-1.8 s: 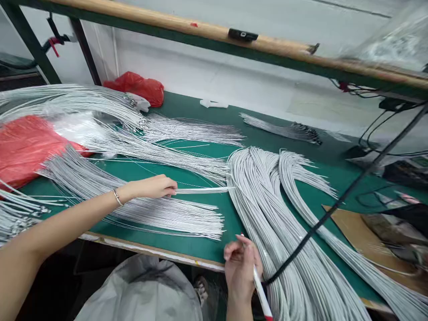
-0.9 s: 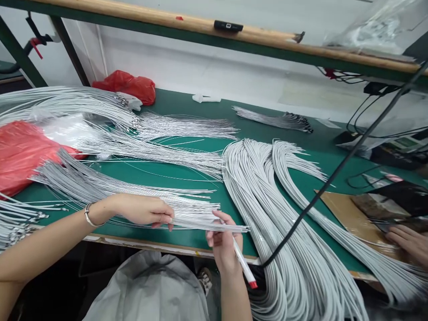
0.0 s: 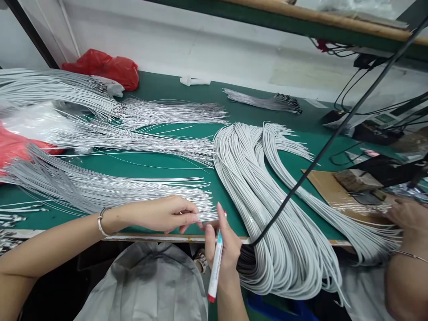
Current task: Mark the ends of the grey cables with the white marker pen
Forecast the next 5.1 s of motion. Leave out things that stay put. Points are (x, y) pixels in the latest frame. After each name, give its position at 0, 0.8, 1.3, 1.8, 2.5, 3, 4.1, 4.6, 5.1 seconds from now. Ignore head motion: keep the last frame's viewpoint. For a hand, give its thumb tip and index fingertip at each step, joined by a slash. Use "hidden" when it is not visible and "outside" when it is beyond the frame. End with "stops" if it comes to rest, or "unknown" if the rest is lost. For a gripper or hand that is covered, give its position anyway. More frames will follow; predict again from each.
white marker pen with red end: (217, 262) (238, 261) (239, 261) (236, 260) (229, 267) (215, 269) (227, 271) (222, 274) (262, 258)
small bunch of grey cables: (202, 220) (200, 234) (200, 234) (200, 233) (205, 217) (204, 217) (209, 216) (209, 221) (207, 224)
left hand: (203, 220)/(186, 232) (203, 235)/(197, 244) (204, 236)/(198, 242) (201, 238)/(197, 240) (203, 226)/(196, 235) (203, 227)/(197, 236) (211, 224)/(202, 235) (214, 227)/(203, 237) (209, 229)/(200, 235)
right hand: (209, 225)/(218, 201) (207, 228)/(212, 248) (206, 228)/(214, 248) (204, 230)/(212, 248) (214, 227)/(214, 207) (206, 229)/(214, 208) (215, 227)/(215, 206) (211, 232)/(216, 209) (259, 237)/(242, 211)

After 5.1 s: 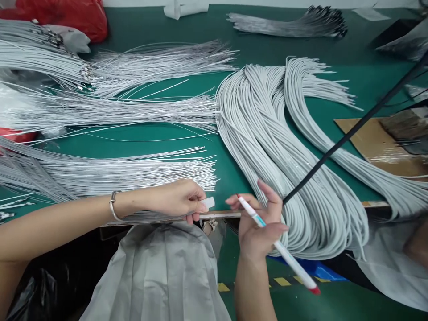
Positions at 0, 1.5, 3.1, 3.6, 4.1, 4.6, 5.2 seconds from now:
white marker pen with red end: (278, 244) (249, 229) (256, 228) (189, 203) (222, 248) (240, 248) (253, 224)
small bunch of grey cables: (206, 203) (203, 203) (202, 202) (128, 221) (170, 235) (139, 201) (140, 108)
left hand: (209, 209)/(198, 217) (205, 209)/(196, 215) (203, 210)/(195, 216) (224, 271)/(223, 281) (165, 247)/(177, 202) (68, 218)/(88, 226) (139, 107)/(138, 113)
right hand: (275, 218)/(250, 185) (222, 199)/(218, 210) (238, 204)/(229, 212) (205, 212)/(208, 231) (213, 221)/(195, 232) (223, 246)/(208, 218) (238, 193)/(228, 196)

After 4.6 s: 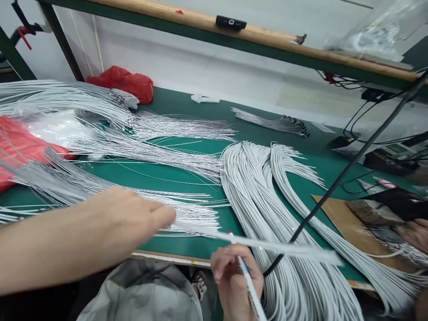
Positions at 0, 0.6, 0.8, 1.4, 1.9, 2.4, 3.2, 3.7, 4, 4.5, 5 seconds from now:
white marker pen with red end: (250, 284) (256, 276) (257, 274) (260, 277) (260, 276) (260, 277) (266, 279) (257, 274) (252, 264) (264, 299) (288, 297)
small bunch of grey cables: (184, 227) (170, 153) (172, 156) hidden hidden hidden hidden hidden hidden hidden hidden
small bunch of grey cables: hidden hidden hidden hidden hidden (189, 200) (186, 197) (192, 205) (205, 235) (213, 229) (220, 231)
left hand: (138, 229)/(149, 238) (170, 153)/(167, 156) (173, 155)/(171, 155) (205, 179)/(202, 183) (203, 163)/(202, 165) (188, 207)/(181, 197) (181, 198)/(175, 203) (188, 206)/(183, 215) (199, 238)/(191, 247) (211, 229)/(202, 241) (219, 232)/(209, 244)
right hand: (239, 277)/(224, 256) (243, 242)/(234, 244) (245, 241)/(237, 242) (247, 244)/(240, 246) (248, 244)/(241, 246) (248, 244)/(241, 247) (255, 246)/(247, 248) (238, 241)/(234, 230) (241, 225)/(229, 233) (259, 250)/(277, 229) (281, 255)/(314, 239)

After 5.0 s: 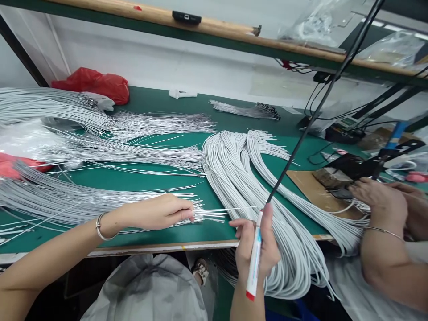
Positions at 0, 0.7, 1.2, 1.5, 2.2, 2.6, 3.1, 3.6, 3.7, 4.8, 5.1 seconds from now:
white marker pen with red end: (255, 256) (227, 264) (235, 269) (238, 259) (239, 261) (237, 259) (238, 259) (237, 258) (237, 258) (241, 261) (226, 280)
small bunch of grey cables: (198, 214) (207, 216) (209, 216) (210, 230) (210, 231) (209, 231) (211, 231) (210, 232) (211, 232) (212, 233) (211, 225)
left hand: (196, 214)/(189, 227) (205, 216)/(197, 228) (207, 217)/(198, 228) (207, 234)/(195, 241) (209, 230)/(207, 236) (208, 234)/(199, 239) (209, 234)/(207, 240) (212, 234)/(204, 245) (213, 233)/(205, 245) (210, 232)/(199, 244) (213, 227)/(201, 240)
right hand: (249, 224)/(272, 205) (222, 229)/(229, 209) (218, 231)/(225, 211) (214, 226)/(214, 242) (213, 227)/(216, 246) (213, 226)/(215, 244) (213, 225)/(215, 243) (213, 225)/(215, 244) (214, 225)/(213, 242) (223, 227)/(214, 233) (213, 240)/(216, 219)

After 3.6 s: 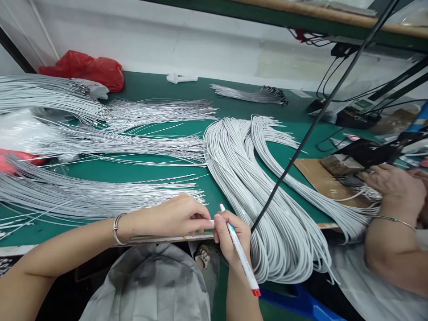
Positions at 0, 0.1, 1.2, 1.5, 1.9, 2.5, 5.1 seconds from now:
white marker pen with red end: (239, 250) (240, 250) (243, 253) (228, 272) (244, 246) (241, 248) (219, 247)
left hand: (213, 226)/(205, 237) (214, 225)/(206, 237) (211, 224)/(199, 237) (214, 219)/(202, 233) (202, 227)/(195, 235) (202, 227)/(196, 235) unknown
right hand: (214, 216)/(216, 236) (215, 217)/(214, 234) (225, 218)/(215, 225) (214, 232)/(217, 210) (226, 221)/(222, 227) (219, 223)/(218, 236) (201, 226)/(194, 216)

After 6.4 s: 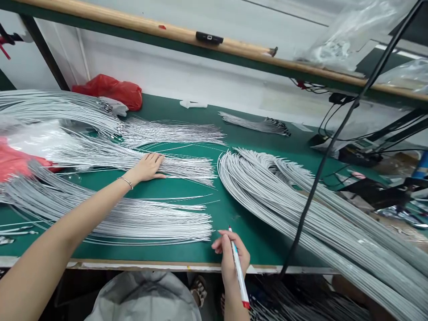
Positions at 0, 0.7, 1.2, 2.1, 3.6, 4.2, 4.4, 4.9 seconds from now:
white marker pen with red end: (239, 269) (235, 258) (237, 263) (238, 275) (236, 288) stops
small bunch of grey cables: hidden hidden hidden (178, 204) (196, 239) (205, 244) (205, 246) (204, 248)
left hand: (167, 176)/(165, 157) (173, 155)/(168, 153) (180, 160)/(175, 164) (174, 203)/(168, 206) (193, 240)/(184, 249) (204, 249)/(202, 254) (205, 248)/(203, 258) (204, 255)/(201, 264)
right hand: (224, 234)/(218, 234) (223, 241)/(217, 240) (224, 241)/(219, 239) (224, 242)/(218, 239) (209, 249)/(207, 261) (211, 239)/(210, 266) (212, 240)/(208, 263) (207, 243)/(207, 270)

